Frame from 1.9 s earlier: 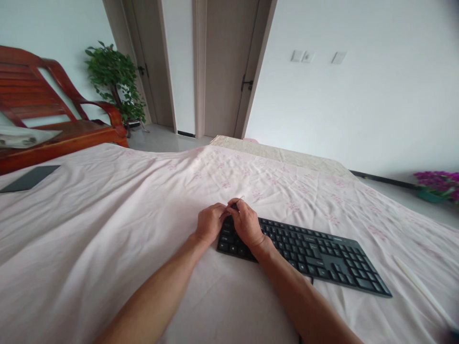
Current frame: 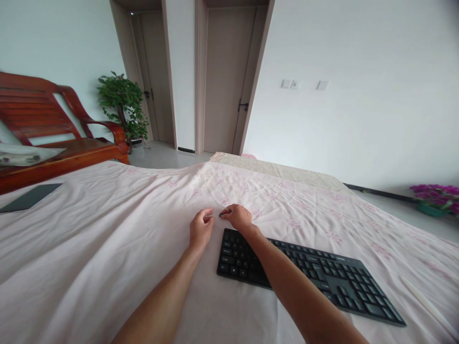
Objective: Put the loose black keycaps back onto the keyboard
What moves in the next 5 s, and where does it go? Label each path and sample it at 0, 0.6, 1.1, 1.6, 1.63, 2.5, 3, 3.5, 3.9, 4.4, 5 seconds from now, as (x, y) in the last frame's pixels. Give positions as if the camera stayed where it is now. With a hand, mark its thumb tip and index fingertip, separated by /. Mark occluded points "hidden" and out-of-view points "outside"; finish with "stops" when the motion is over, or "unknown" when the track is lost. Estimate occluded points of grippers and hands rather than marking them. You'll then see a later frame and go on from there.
wire keycap puller: (237, 212) (246, 207) (248, 222) (248, 224) (248, 224) (245, 225) (251, 223) (248, 215) (244, 229) (243, 213) (238, 212)
black keycap: hidden hidden hidden hidden hidden hidden (242, 231) (238, 226) (235, 223) (232, 219) (229, 219)
left hand: (213, 218)/(213, 210) (215, 220)/(216, 214) (222, 222)/(226, 221) (234, 235)/(238, 232) (235, 235)/(239, 232) (239, 233)/(241, 233) (238, 233)/(241, 227) (228, 218)/(228, 214) (225, 218)/(227, 215) (232, 222)/(230, 220) (228, 218)/(228, 215)
right hand: (223, 216)/(223, 214) (244, 198)/(235, 207) (242, 221)/(243, 216) (243, 225)/(244, 221) (243, 225)/(244, 220) (241, 226)/(240, 221) (247, 224)/(246, 221) (250, 221)/(244, 221) (240, 229)/(238, 230) (235, 219)/(232, 219) (232, 219)/(229, 212)

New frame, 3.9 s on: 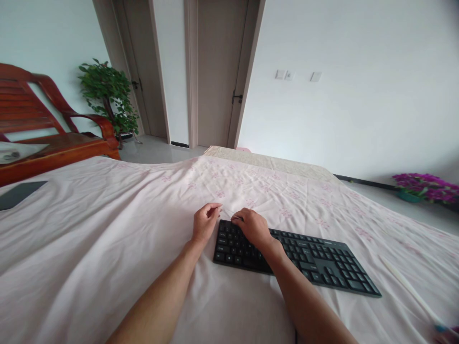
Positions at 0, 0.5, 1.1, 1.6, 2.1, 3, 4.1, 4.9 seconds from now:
wire keycap puller: (239, 219) (238, 204) (232, 203) (230, 207) hidden hidden (249, 215) (246, 213)
black keycap: (230, 214) (227, 210) (224, 210) (222, 208) (224, 208) (220, 211) stops
left hand: (220, 209)/(222, 206) (227, 213)/(225, 211) (223, 209)/(223, 207) (223, 210)/(218, 204) (211, 207)/(209, 201) (210, 209)/(211, 202) (239, 226)/(241, 221) (240, 226)/(241, 223)
right hand: (235, 219)/(233, 221) (230, 210)/(227, 210) (228, 210)/(225, 204) (226, 209)/(223, 206) (228, 208)/(227, 207) (225, 207)/(226, 208) (242, 216)/(243, 212) (239, 214)/(241, 214)

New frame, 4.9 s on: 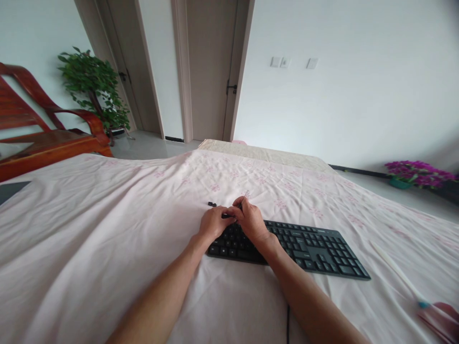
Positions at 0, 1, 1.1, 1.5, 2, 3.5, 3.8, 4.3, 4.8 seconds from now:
wire keycap puller: (240, 205) (245, 209) (247, 208) (249, 203) (239, 206) hidden hidden hidden hidden
black keycap: hidden hidden (237, 216) (235, 213) (232, 210) (225, 206) (224, 205) (220, 205) (219, 207)
left hand: (234, 219)/(235, 215) (235, 218)/(237, 215) (235, 218)/(237, 214) (232, 218)/(235, 209) (228, 212)/(229, 199) (221, 208)/(220, 189) (219, 206)/(217, 187) (202, 199)/(197, 187) (204, 199)/(201, 189)
right hand: (232, 207)/(234, 207) (239, 208)/(239, 210) (242, 206)/(241, 208) (249, 202)/(243, 205) (235, 208)/(233, 212) (229, 206)/(228, 205) (227, 206)/(227, 205) (224, 206)/(224, 204) (224, 202)/(225, 202)

